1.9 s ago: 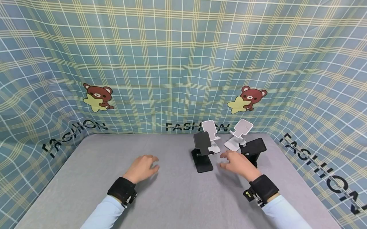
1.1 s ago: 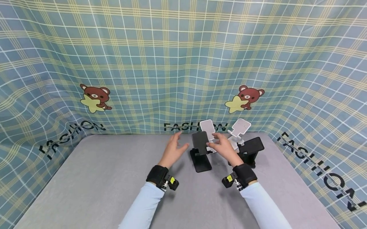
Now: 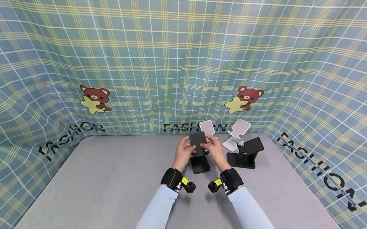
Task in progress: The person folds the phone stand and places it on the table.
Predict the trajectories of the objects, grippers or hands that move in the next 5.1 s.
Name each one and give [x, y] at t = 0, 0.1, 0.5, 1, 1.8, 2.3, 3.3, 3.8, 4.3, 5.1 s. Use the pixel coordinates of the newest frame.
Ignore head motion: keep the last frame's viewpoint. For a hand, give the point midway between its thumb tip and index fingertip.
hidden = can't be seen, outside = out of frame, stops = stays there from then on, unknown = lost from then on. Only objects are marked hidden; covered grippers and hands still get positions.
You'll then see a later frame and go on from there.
black folding phone stand: [198, 151] [197, 151] [191, 153] [189, 156] [188, 152] [184, 152] [184, 153] stops
left hand: [192, 141] [191, 140] [184, 142] [182, 145] [165, 143] [175, 148] [179, 147] stops
right hand: [203, 140] [202, 140] [196, 142] [195, 145] [195, 140] [191, 140] [196, 134] [193, 130] [181, 141] [180, 148]

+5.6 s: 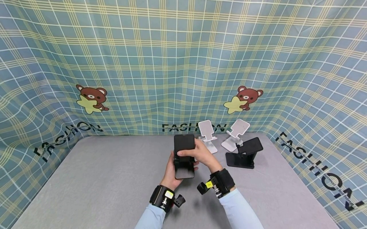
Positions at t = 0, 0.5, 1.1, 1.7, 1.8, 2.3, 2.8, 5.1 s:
black folding phone stand: [185, 157] [184, 158] [184, 157] [184, 156] [183, 156] [184, 159] [184, 160] [176, 154]
right hand: [179, 149] [178, 145] [178, 144] [193, 126] [192, 124] [175, 134] [178, 142] [166, 168]

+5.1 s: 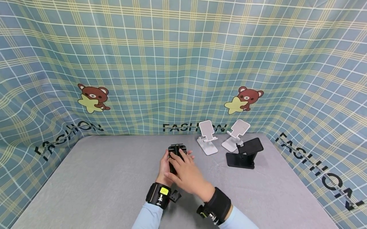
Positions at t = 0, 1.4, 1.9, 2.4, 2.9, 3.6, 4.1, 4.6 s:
black folding phone stand: [177, 154] [184, 159] [189, 157] [196, 160] [210, 165] [216, 169] stops
left hand: [176, 148] [173, 149] [182, 151] [191, 156] [203, 163] [209, 166] [210, 171] [209, 170]
right hand: [167, 168] [190, 149] [195, 148] [201, 154] [215, 161] [222, 167] stops

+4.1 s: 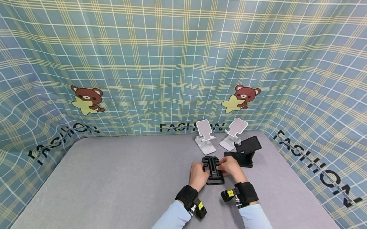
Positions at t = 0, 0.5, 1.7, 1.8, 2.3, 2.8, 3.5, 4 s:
left hand: [208, 171] [207, 170] [205, 169] [204, 161] [202, 139] [202, 135] [201, 133] [192, 131]
right hand: [220, 168] [219, 168] [218, 161] [216, 153] [214, 127] [211, 129] [209, 132] [203, 130]

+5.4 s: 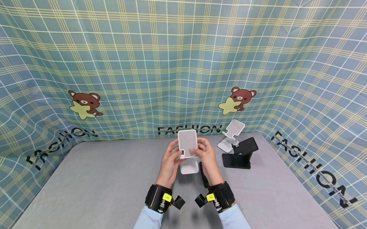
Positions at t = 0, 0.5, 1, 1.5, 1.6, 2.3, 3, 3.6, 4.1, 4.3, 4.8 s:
white folding phone stand: [188, 152] [187, 151] [183, 153] [183, 154] [183, 154] [183, 155] [182, 154] [182, 155] stops
left hand: [180, 145] [169, 142] [176, 148] [178, 149] stops
right hand: [193, 145] [193, 145] [189, 146] [189, 147] [189, 147] [193, 127] [177, 149] [178, 151] [177, 150] [177, 148] [177, 147]

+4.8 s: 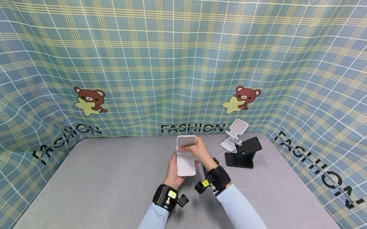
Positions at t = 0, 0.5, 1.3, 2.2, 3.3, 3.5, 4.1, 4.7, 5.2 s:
white folding phone stand: [186, 156] [185, 156] [186, 156] [184, 158] [180, 162] [178, 163] [176, 158] [180, 154] [182, 155]
right hand: [181, 145] [180, 144] [184, 125] [182, 142] [179, 150] [179, 152] [174, 159] [174, 167] [176, 171]

